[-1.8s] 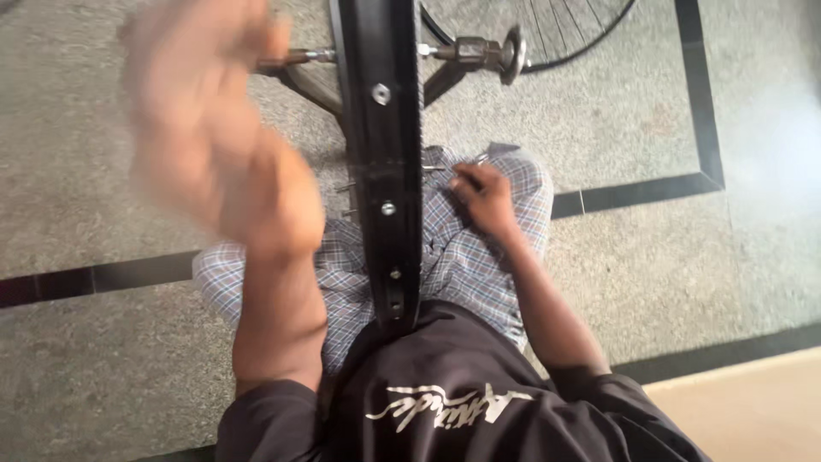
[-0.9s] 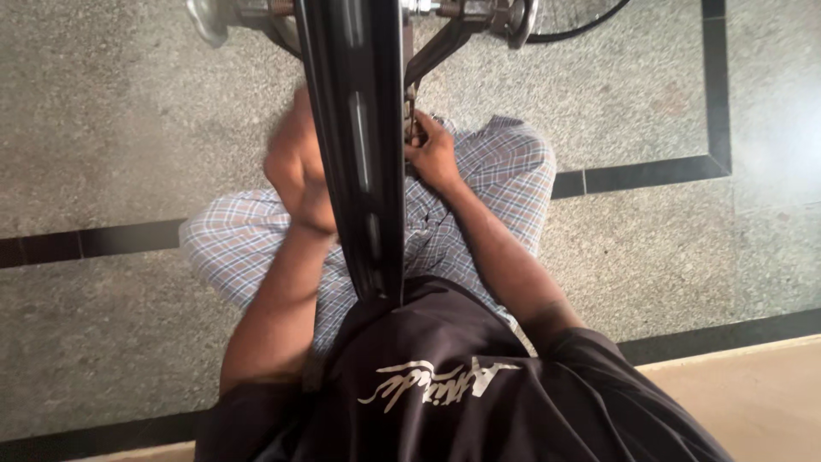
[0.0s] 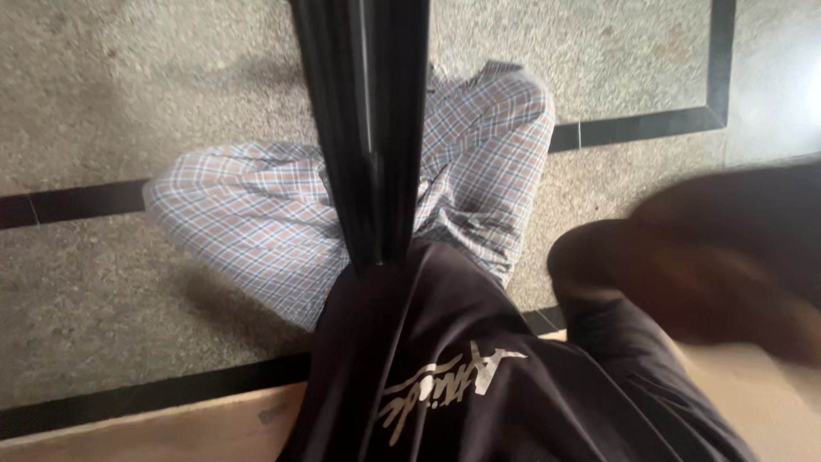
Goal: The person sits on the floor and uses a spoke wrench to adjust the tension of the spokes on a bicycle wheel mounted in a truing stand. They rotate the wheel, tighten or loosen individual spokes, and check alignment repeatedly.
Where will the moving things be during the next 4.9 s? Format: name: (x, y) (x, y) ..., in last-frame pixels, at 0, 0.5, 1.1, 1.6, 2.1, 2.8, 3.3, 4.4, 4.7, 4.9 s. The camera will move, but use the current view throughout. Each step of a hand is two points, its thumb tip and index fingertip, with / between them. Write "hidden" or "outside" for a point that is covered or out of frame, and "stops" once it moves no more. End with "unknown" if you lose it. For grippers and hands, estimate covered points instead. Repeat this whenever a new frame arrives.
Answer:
black spoked bicycle wheel: (367, 77) (367, 77) (367, 77) (367, 77) (367, 77) (367, 77) (367, 77) (379, 0) stops
left hand: (356, 196)/(354, 209) (328, 165)/(329, 173) (266, 203)/(272, 196) (380, 177)/(373, 160) (377, 192)/(366, 158) (380, 192)/(369, 162) (382, 196)/(368, 166) (388, 291)/(365, 273) (394, 285)/(379, 272) (391, 263)/(380, 255)
right hand: (587, 150)/(614, 134) (593, 157)/(623, 141) (607, 165)/(646, 147) (412, 113)/(414, 101) (403, 125)/(401, 108) (407, 117)/(401, 113) (403, 127)/(404, 121) (406, 123)/(406, 123) (403, 121)/(403, 117) (403, 122)/(403, 117)

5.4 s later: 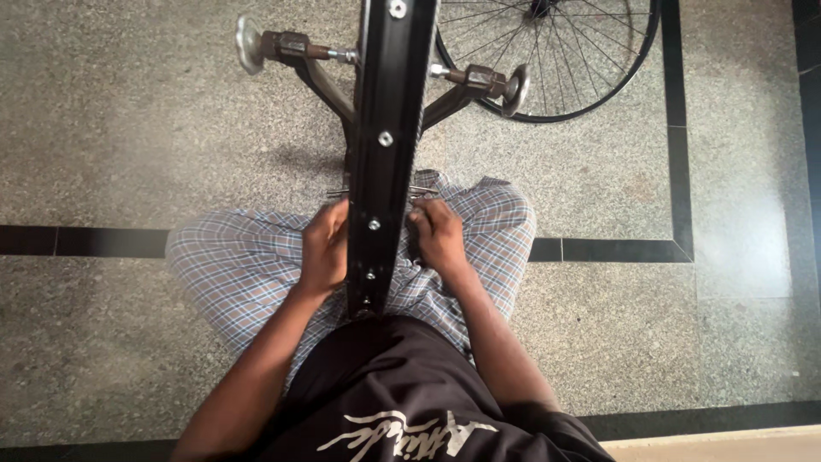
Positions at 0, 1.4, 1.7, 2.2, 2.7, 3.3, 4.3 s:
black spoked bicycle wheel: (390, 103) (377, 101) (378, 98) (392, 89) (393, 81) (386, 85) (376, 78)
small round metal spoke wrench: (416, 216) (397, 255) (403, 298) hidden hidden (399, 236) hidden
left hand: (354, 221)/(360, 215) (389, 228)/(380, 225) (373, 265)/(387, 255) (381, 227)/(375, 224) (385, 253)/(387, 242) (392, 230)/(386, 219) (373, 205)/(372, 198)
right hand: (416, 210)/(417, 199) (390, 254)/(386, 235) (385, 298)/(377, 284) (388, 258)/(396, 257) (384, 280)/(389, 272) (389, 241)/(386, 214) (383, 203)/(383, 201)

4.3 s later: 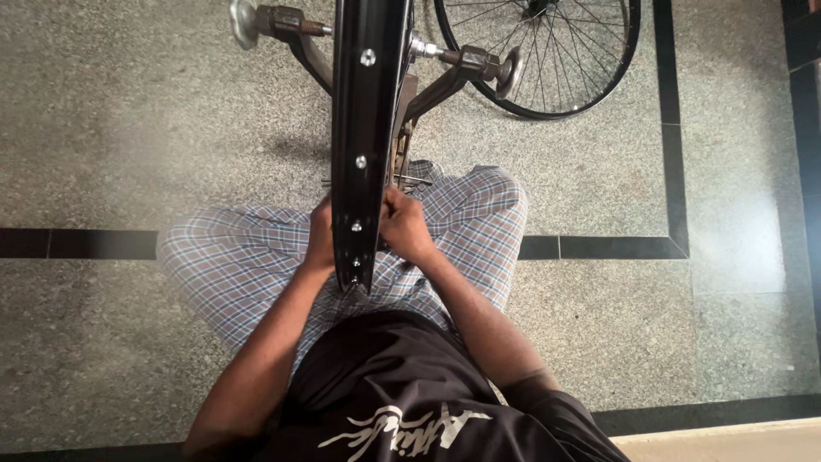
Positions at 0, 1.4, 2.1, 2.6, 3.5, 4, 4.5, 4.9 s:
black spoked bicycle wheel: (366, 90) (378, 79) (368, 78) (351, 79) (358, 88) (381, 83) (379, 79) (373, 78)
left hand: (365, 212)/(364, 206) (384, 237)/(380, 225) (382, 249)/(381, 238) (357, 206)/(357, 192) (377, 219)/(378, 204) (384, 227)/(376, 221) (378, 246)/(373, 245) (386, 230)/(378, 225)
right hand: (376, 212)/(375, 210) (383, 203)/(377, 197) (384, 237)/(381, 236) (380, 185)/(378, 173) (373, 216)/(375, 210) (385, 244)/(386, 237) (379, 267)/(377, 255) (376, 260)/(376, 242)

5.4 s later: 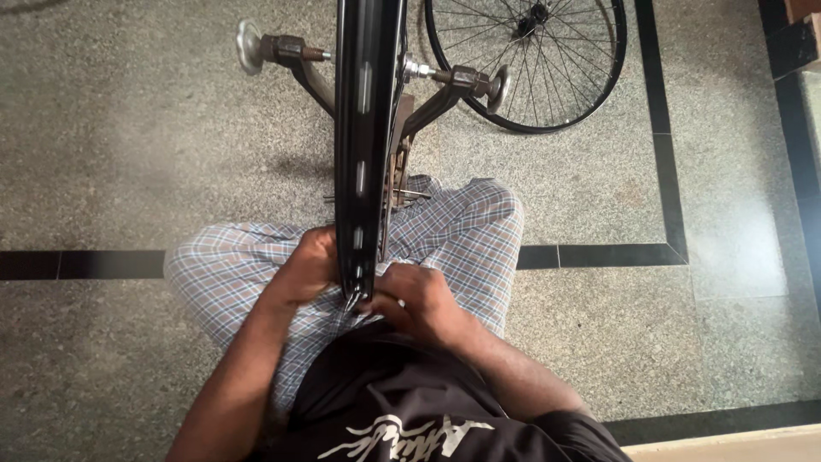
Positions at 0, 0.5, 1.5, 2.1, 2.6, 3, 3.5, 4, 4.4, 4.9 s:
small round metal spoke wrench: (381, 271) (381, 272) (392, 237) (411, 185) (411, 203) (408, 199) (411, 200) (409, 200) (403, 200) (402, 200)
left hand: (364, 260)/(371, 246) (378, 193)/(374, 184) (382, 235)/(373, 226) (322, 204)/(337, 104) (352, 237)/(349, 233) (359, 266)/(360, 243) stops
right hand: (371, 303)/(371, 288) (377, 272)/(382, 266) (384, 240)/(384, 223) (411, 191)/(412, 174) (415, 203)/(413, 190) (411, 202)/(412, 189) (413, 200)/(411, 188) (401, 205)/(406, 189) (390, 208)/(396, 193) (386, 208)/(394, 193)

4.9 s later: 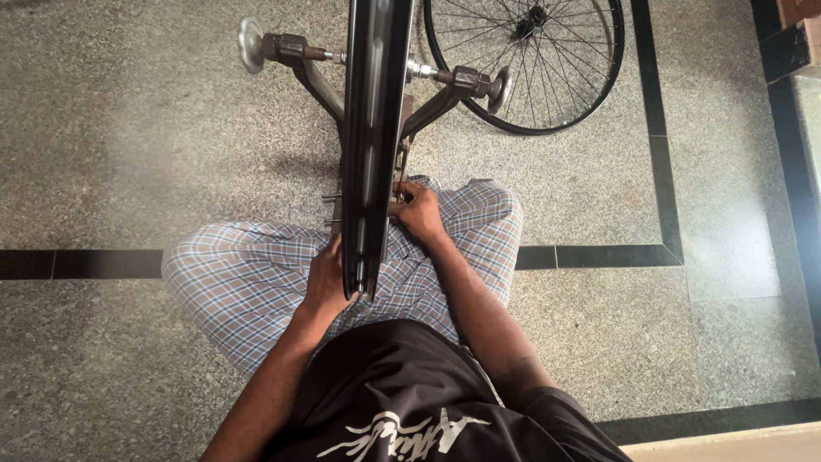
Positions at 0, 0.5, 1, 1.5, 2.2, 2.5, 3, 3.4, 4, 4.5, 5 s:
black spoked bicycle wheel: (375, 103) (375, 103) (375, 103) (375, 103) (371, 104) (361, 99) (361, 105) (362, 105) (354, 101) (360, 106) (369, 110)
small round metal spoke wrench: (402, 196) (402, 197) (403, 197) (401, 199) (401, 199) (400, 197) (402, 199) (408, 201) (382, 237) (381, 259) (385, 284)
left hand: (362, 259)/(359, 236) (363, 259)/(360, 237) (360, 260)/(359, 238) (360, 260)/(357, 237) (355, 291)/(355, 285) (360, 298)/(345, 278) (359, 287)/(356, 279) (354, 271)/(356, 262) (373, 251)/(366, 239) (377, 238)/(366, 237) (357, 257)/(367, 253)
right hand: (385, 204)/(393, 189) (387, 202)/(396, 189) (386, 202)/(395, 190) (383, 206)/(391, 191) (383, 207)/(392, 189) (380, 209)/(388, 190) (381, 209)/(389, 192) (404, 198)/(408, 184) (366, 243)/(367, 234) (377, 262)/(377, 251) (376, 284)/(372, 267)

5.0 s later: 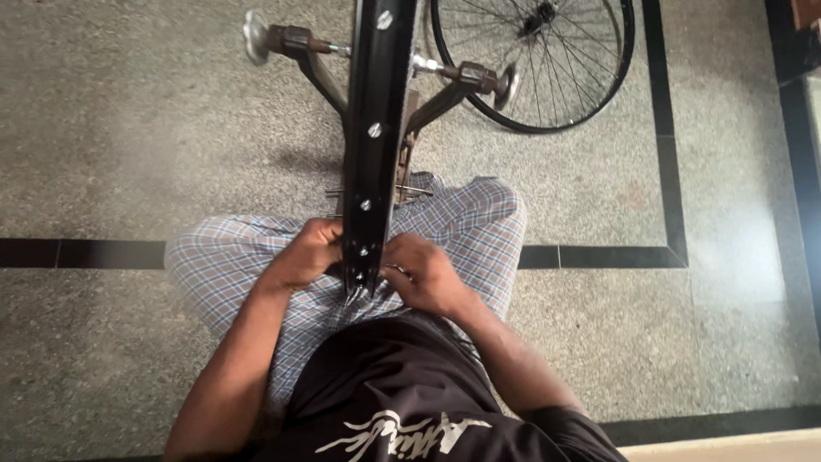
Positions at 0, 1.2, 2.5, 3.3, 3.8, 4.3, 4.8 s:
black spoked bicycle wheel: (378, 96) (411, 28) (410, 50) (417, 41) (420, 28) (415, 30) (405, 38)
small round metal spoke wrench: (390, 273) (408, 197) hidden hidden hidden (439, 140) (416, 157)
left hand: (362, 246)/(373, 242) (303, 246)/(299, 164) (294, 251)/(310, 190) (289, 237)/(303, 177) (281, 236)/(292, 181) (317, 223)/(301, 142) (292, 255)/(318, 165)
right hand: (381, 274)/(377, 256) (367, 217)/(396, 197) (389, 162)/(392, 148) (347, 198)/(390, 196) (335, 166)/(341, 128) (411, 161)/(428, 144) (381, 156)/(383, 143)

